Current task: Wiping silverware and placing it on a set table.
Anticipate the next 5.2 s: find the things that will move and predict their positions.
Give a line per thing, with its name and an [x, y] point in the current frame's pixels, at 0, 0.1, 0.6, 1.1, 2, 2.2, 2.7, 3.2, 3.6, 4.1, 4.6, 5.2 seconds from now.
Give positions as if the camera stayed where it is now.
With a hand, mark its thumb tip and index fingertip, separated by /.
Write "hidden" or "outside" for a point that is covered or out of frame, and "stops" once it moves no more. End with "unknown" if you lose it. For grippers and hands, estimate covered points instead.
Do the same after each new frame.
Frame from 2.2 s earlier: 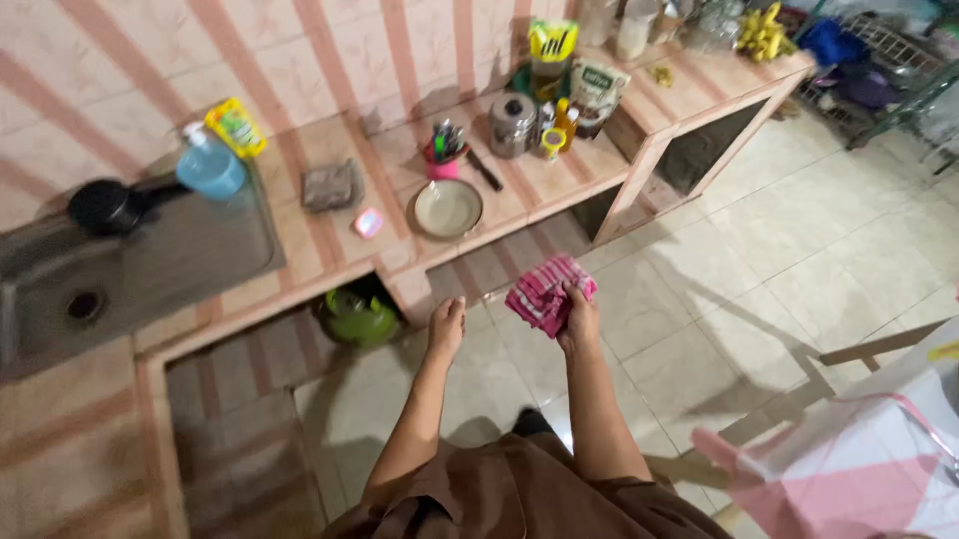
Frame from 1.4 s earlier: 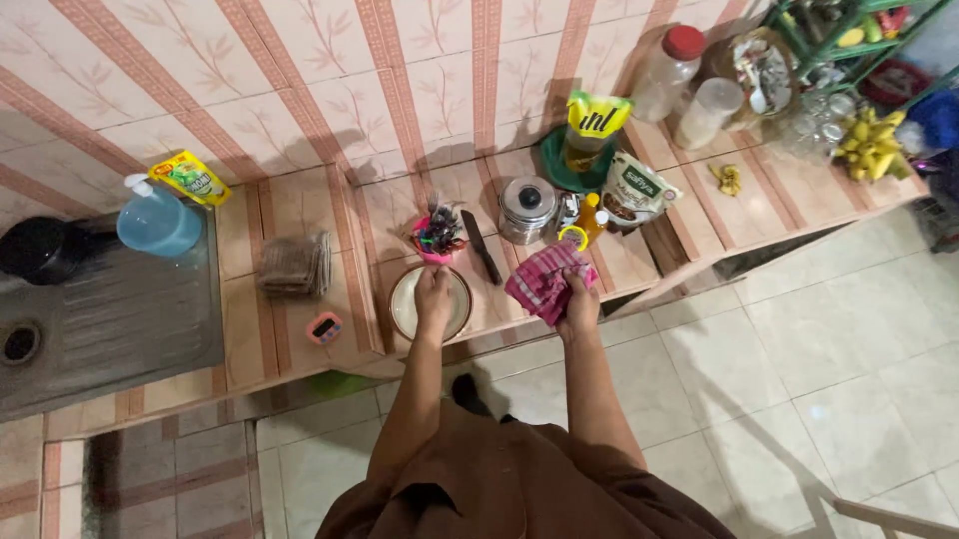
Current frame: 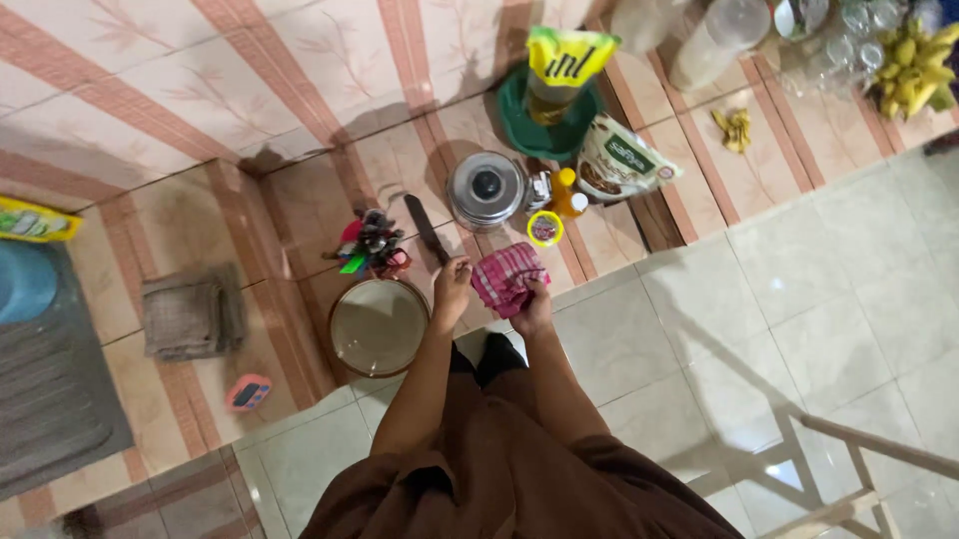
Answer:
pink checkered cloth: [508, 279] [509, 276] [476, 290] [381, 379] stops
bunch of metal forks: hidden hidden hidden hidden [350, 220] [341, 217] [329, 238] [328, 238] [335, 237] [348, 248] [327, 253] [319, 249]
left hand: [471, 264]/[470, 257] [474, 267]/[475, 259] [448, 258]/[455, 254] [381, 249]/[380, 236] [360, 245]/[350, 232] [354, 252]/[345, 242] [340, 257]/[347, 251] [341, 259]/[348, 254] [343, 263]/[348, 258] [350, 277]/[364, 272] [338, 283]/[350, 279] [331, 280]/[340, 274]
right hand: [527, 277]/[518, 268] [527, 278]/[523, 270] [503, 271]/[539, 261] [381, 224]/[376, 208] [347, 186]/[354, 187] [342, 191]/[342, 190] [373, 185]/[381, 175] [365, 175]/[372, 169] [364, 188]/[368, 180] [346, 221]/[348, 208] [378, 223]/[374, 215] [360, 202]/[363, 190]

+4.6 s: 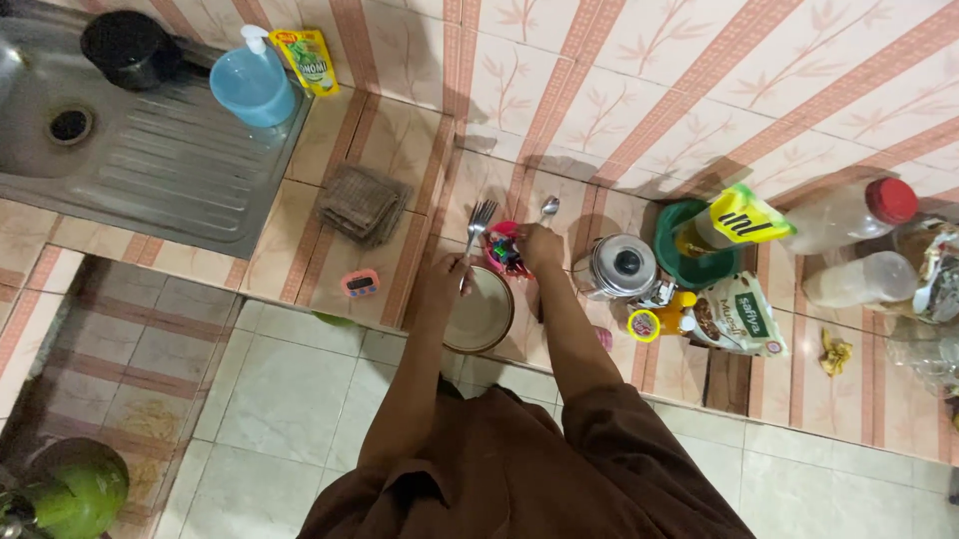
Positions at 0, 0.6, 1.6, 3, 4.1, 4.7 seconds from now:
mint green fork: hidden hidden hidden hidden [529, 226] [513, 240]
bunch of metal forks: [475, 232] [469, 225] [512, 235] [462, 218] [526, 240] [507, 254]
left hand: [467, 257]/[474, 261] [461, 252]/[468, 252] [492, 260]/[501, 261] [451, 251]/[460, 252] [508, 255]/[515, 260] [484, 260]/[498, 263]
right hand: [517, 238]/[516, 230] [531, 215]/[538, 209] [539, 203]/[545, 210] [523, 231]/[531, 231] [576, 216]/[579, 212] [549, 228]/[537, 204]

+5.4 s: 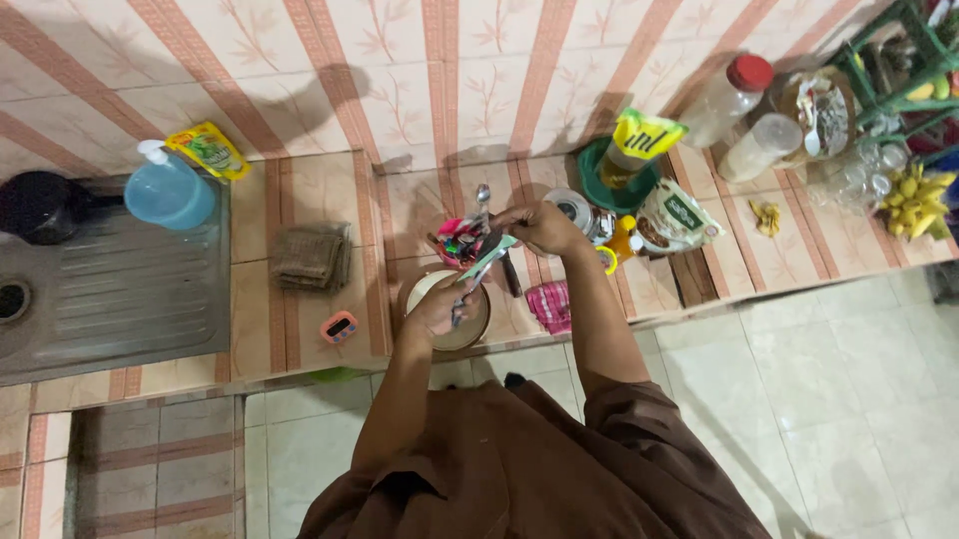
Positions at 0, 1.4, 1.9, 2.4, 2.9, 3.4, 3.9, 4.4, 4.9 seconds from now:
pink checkered cloth: [550, 305] [581, 310] [748, 449] outside outside outside outside outside outside
mint green fork: [487, 259] [544, 270] [684, 351] outside outside outside outside outside outside
bunch of metal forks: [481, 269] [538, 266] [676, 347] outside outside outside outside outside outside
left hand: [471, 279]/[488, 282] [525, 286]/[538, 290] [658, 351]/[665, 365] outside outside outside outside outside outside
right hand: [508, 234]/[493, 228] [573, 315]/[576, 315] [722, 456]/[734, 461] outside outside outside outside outside outside

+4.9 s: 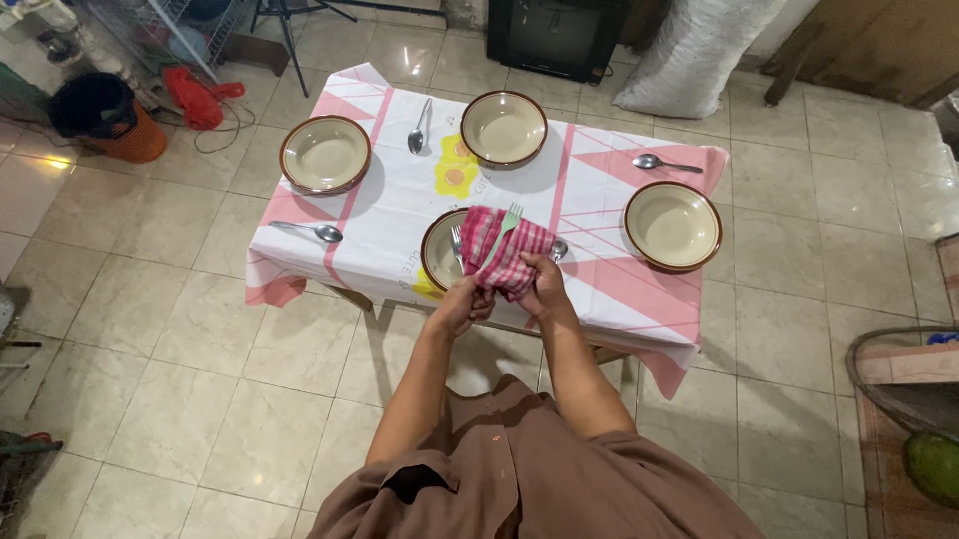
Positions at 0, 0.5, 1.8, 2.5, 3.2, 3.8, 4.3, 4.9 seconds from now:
pink checkered cloth: [503, 250] [530, 222] [534, 248] [669, 256] [645, 249] [635, 249] [626, 249] [576, 231]
mint green fork: [499, 241] [511, 243] [530, 264] [593, 279] [541, 261] stops
left hand: [483, 273]/[483, 294] [482, 277]/[479, 301] [517, 297]/[503, 315] [576, 295]/[574, 309] [536, 284]/[542, 296] [553, 283]/[554, 302] [537, 284]/[539, 293] [502, 277]/[487, 273]
right hand: [526, 252]/[511, 248] [549, 232]/[532, 227] [543, 246]/[544, 235] [673, 253]/[685, 240] [650, 243]/[655, 231] [639, 242]/[645, 231] [632, 242]/[638, 229] [579, 226]/[583, 213]

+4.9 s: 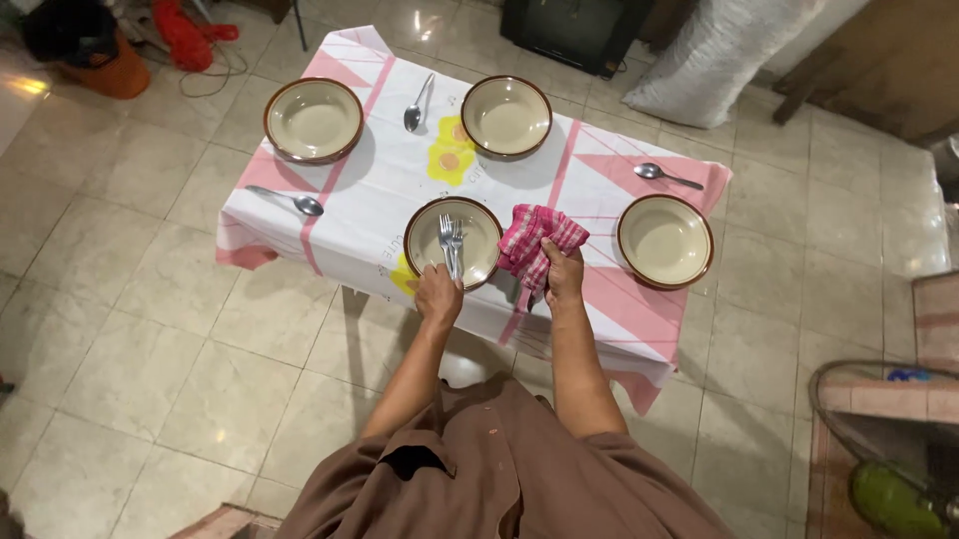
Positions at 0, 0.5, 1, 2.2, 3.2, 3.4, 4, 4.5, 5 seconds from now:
pink checkered cloth: [539, 243] [512, 243] [511, 244] [390, 255] [257, 269] [235, 290] [265, 139] [174, 120] [261, 105]
metal fork: hidden hidden hidden hidden [284, 285] [267, 282] [218, 229] [218, 177] [258, 170]
left hand: [460, 278]/[445, 273] [429, 262]/[426, 261] [426, 248]/[423, 249] [380, 297]/[383, 295] [245, 325]/[253, 338] [229, 319]/[242, 328] [188, 250]/[205, 259] [181, 187]/[198, 195] [234, 152]/[242, 168]
right hand: [543, 237]/[548, 224] [517, 237]/[525, 226] [517, 238]/[526, 228] [388, 286]/[378, 256] [273, 273]/[258, 265] [251, 289]/[238, 275] [278, 158]/[273, 140] [190, 144]/[158, 116] [273, 98]/[272, 87]

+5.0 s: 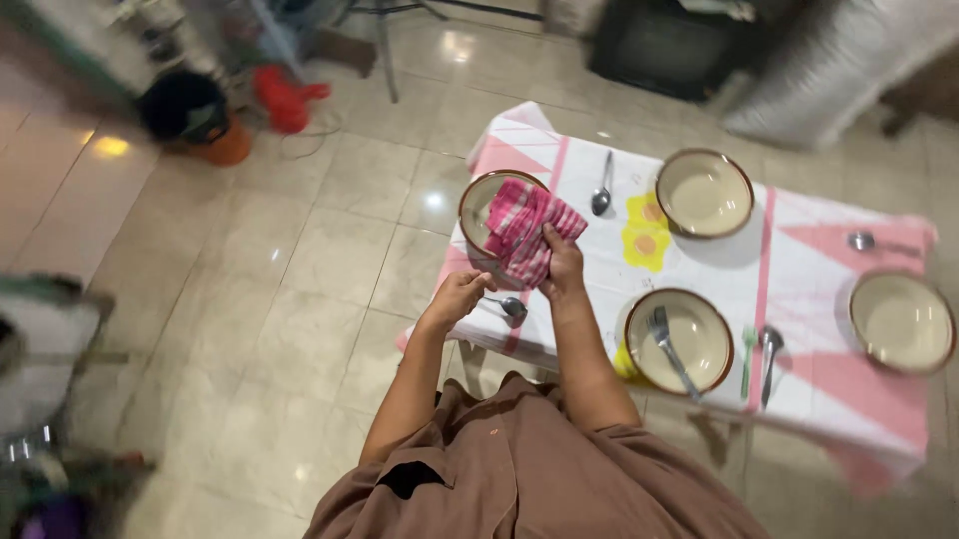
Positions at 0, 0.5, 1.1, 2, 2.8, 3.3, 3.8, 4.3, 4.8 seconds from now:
pink checkered cloth: [530, 231] [566, 259] [582, 319] [536, 348] outside outside [872, 508] [909, 528] [905, 514]
metal fork: [481, 277] [498, 260] [498, 269] [504, 284] stops
bunch of metal forks: [673, 350] [673, 350] [673, 350] [673, 350] [673, 350] [693, 361] [691, 347] stops
left hand: [487, 274]/[493, 289] [479, 252]/[472, 255] [458, 259]/[455, 264] [465, 273]/[449, 277] [651, 379]/[645, 380] [711, 385]/[711, 390] [712, 361]/[707, 366] [703, 354]/[703, 363] [694, 355]/[699, 363]
right hand: [547, 224]/[541, 210] [578, 259]/[589, 252] [590, 321]/[601, 320] [543, 353]/[558, 360] outside outside [892, 521]/[895, 518] outside/[932, 537] [928, 528]/[929, 524]

